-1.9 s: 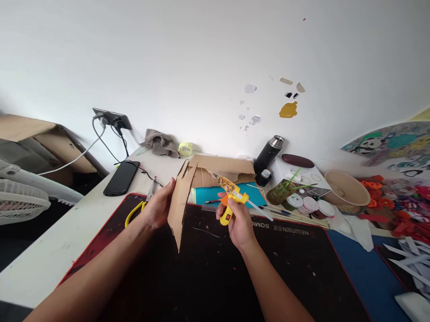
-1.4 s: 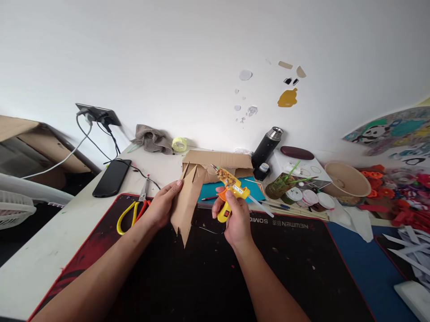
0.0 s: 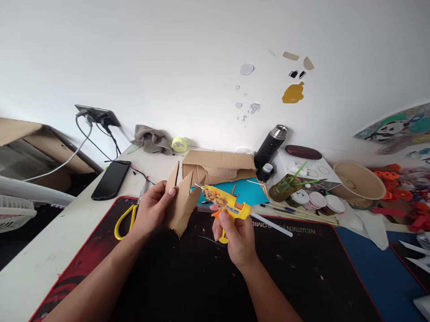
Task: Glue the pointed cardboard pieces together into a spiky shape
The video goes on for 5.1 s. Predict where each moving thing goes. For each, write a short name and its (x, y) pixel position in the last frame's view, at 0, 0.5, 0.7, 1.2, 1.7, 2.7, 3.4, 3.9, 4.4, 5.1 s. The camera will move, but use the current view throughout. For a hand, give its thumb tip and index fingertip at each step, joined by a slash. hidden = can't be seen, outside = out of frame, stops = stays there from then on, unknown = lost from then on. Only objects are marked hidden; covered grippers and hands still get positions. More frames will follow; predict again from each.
pointed cardboard piece: (183, 200) (181, 201) (181, 199) (178, 199) (177, 201) (178, 203) (177, 204) (176, 204) (178, 204) (172, 210)
yellow hot glue gun: (226, 203) (225, 204) (224, 202) (216, 207) (214, 209) (221, 205) (223, 204) (225, 206) (216, 209) (214, 210)
left hand: (178, 188)/(177, 194) (175, 189)/(174, 195) (173, 189)/(171, 197) (171, 188)/(169, 196) (169, 187)/(169, 194) (172, 189)/(170, 196) (172, 187)/(171, 196) (171, 183)/(170, 194) (172, 188)/(171, 196) (171, 189)/(173, 196)
right hand: (221, 209)/(210, 212) (221, 210)/(209, 218) (220, 209)/(210, 217) (212, 215)/(207, 228) (208, 218)/(202, 228) (215, 213)/(212, 226) (218, 210)/(212, 224) (220, 214)/(214, 225) (210, 218)/(205, 229) (207, 219)/(207, 233)

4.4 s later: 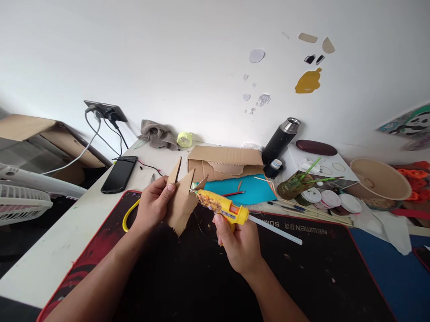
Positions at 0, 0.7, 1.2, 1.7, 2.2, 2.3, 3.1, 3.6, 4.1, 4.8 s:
pointed cardboard piece: (183, 199) (177, 205) (167, 218) (170, 221) stops
yellow hot glue gun: (222, 206) (220, 206) (239, 198) (224, 210) stops
left hand: (177, 183)/(176, 191) (176, 184)/(178, 192) (180, 183)/(188, 197) (180, 184)/(191, 194) (179, 184)/(189, 196) stops
right hand: (215, 215)/(210, 226) (212, 216)/(212, 230) (236, 207)/(234, 225) (215, 219)/(212, 226) (218, 220)/(219, 237) (218, 220)/(222, 242) (216, 220)/(215, 232) (216, 220)/(221, 241) (215, 220)/(216, 239) (216, 218)/(226, 246)

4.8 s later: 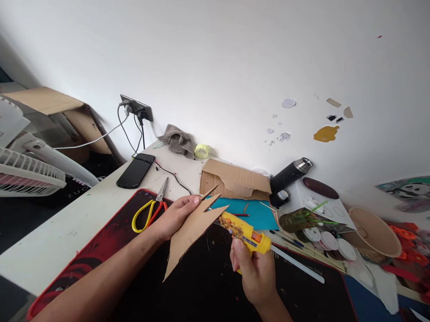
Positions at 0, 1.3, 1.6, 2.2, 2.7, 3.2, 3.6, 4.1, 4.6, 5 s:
yellow hot glue gun: (243, 232) (249, 227) (250, 226) (252, 223) (254, 222) (255, 222) (256, 222) (250, 222) (253, 222) (245, 227)
right hand: (234, 239)/(238, 268) (241, 233)/(241, 263) (243, 231)/(242, 262) (244, 229)/(244, 261) (246, 226)/(245, 259) (248, 226)/(246, 257) (247, 229)/(241, 249) (242, 229)/(239, 251) (244, 227)/(242, 252) (240, 235)/(235, 254)

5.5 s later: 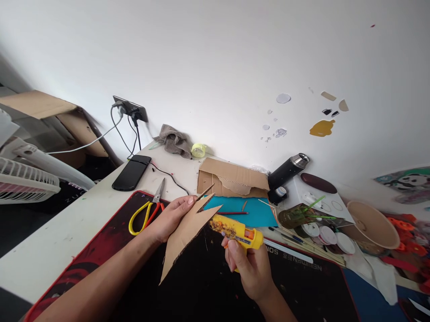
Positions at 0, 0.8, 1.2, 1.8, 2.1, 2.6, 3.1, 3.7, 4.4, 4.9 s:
pointed cardboard piece: (185, 229) (187, 229) (187, 229) (186, 230) (186, 231) (186, 230) (185, 229) (185, 228) (175, 200) (153, 181)
yellow hot glue gun: (235, 231) (240, 229) (237, 230) (236, 232) (237, 232) (239, 230) (238, 228) (237, 228) (226, 228) (193, 226)
left hand: (196, 197)/(198, 207) (196, 199)/(201, 210) (197, 198)/(200, 210) (196, 197)/(199, 209) (196, 198)/(199, 209) (195, 198)/(200, 209) (194, 197)/(198, 209) (195, 196)/(198, 208) (174, 177)/(180, 190) (137, 160)/(151, 166)
right hand: (228, 239)/(221, 247) (233, 235)/(223, 245) (229, 237)/(224, 250) (228, 239)/(233, 268) (228, 238)/(233, 269) (229, 239)/(235, 269) (230, 238)/(235, 268) (230, 239)/(232, 264) (221, 234)/(213, 244) (190, 232)/(193, 223)

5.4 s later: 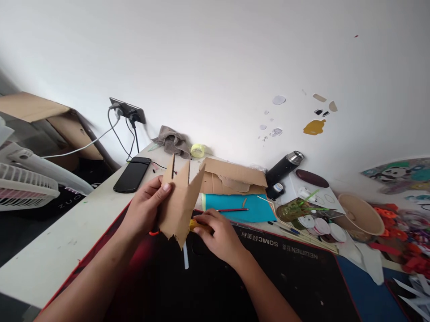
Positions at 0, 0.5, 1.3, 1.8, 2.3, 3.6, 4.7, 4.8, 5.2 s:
pointed cardboard piece: (180, 200) (211, 229) (218, 232) (219, 236) (220, 237) (218, 241) (215, 239) stops
yellow hot glue gun: (192, 224) (198, 236) stops
left hand: (172, 184)/(173, 188) (213, 205)/(211, 207) (230, 206)/(225, 209) (233, 210)/(223, 212) (236, 211)/(224, 215) (236, 215)/(220, 218) (236, 221)/(221, 221) stops
right hand: (195, 227)/(193, 219) (234, 205)/(229, 219) (236, 213)/(231, 225) (235, 215)/(233, 229) (234, 217)/(236, 234) (234, 219)/(235, 235) (231, 225)/(228, 236) stops

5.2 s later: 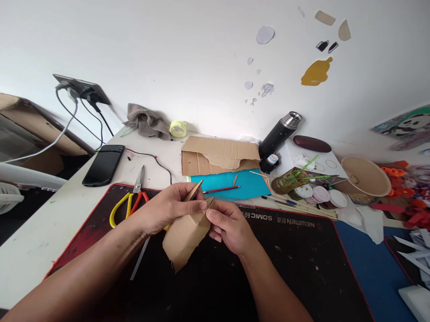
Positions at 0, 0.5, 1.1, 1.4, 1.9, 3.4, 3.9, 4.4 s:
pointed cardboard piece: (187, 231) (185, 230) (185, 231) (184, 232) (184, 233) (189, 211) (201, 223) (198, 226)
left hand: (209, 205)/(197, 206) (207, 204)/(195, 206) (208, 203)/(196, 207) (208, 203)/(194, 206) (207, 203)/(194, 205) (187, 195)/(185, 173) (199, 192)/(202, 186) (202, 191)/(201, 191)
right hand: (206, 210)/(207, 222) (205, 210)/(207, 221) (205, 209)/(208, 223) (205, 210)/(206, 222) (204, 208)/(205, 219) (233, 190)/(221, 201) (212, 188)/(212, 193) (212, 189)/(212, 196)

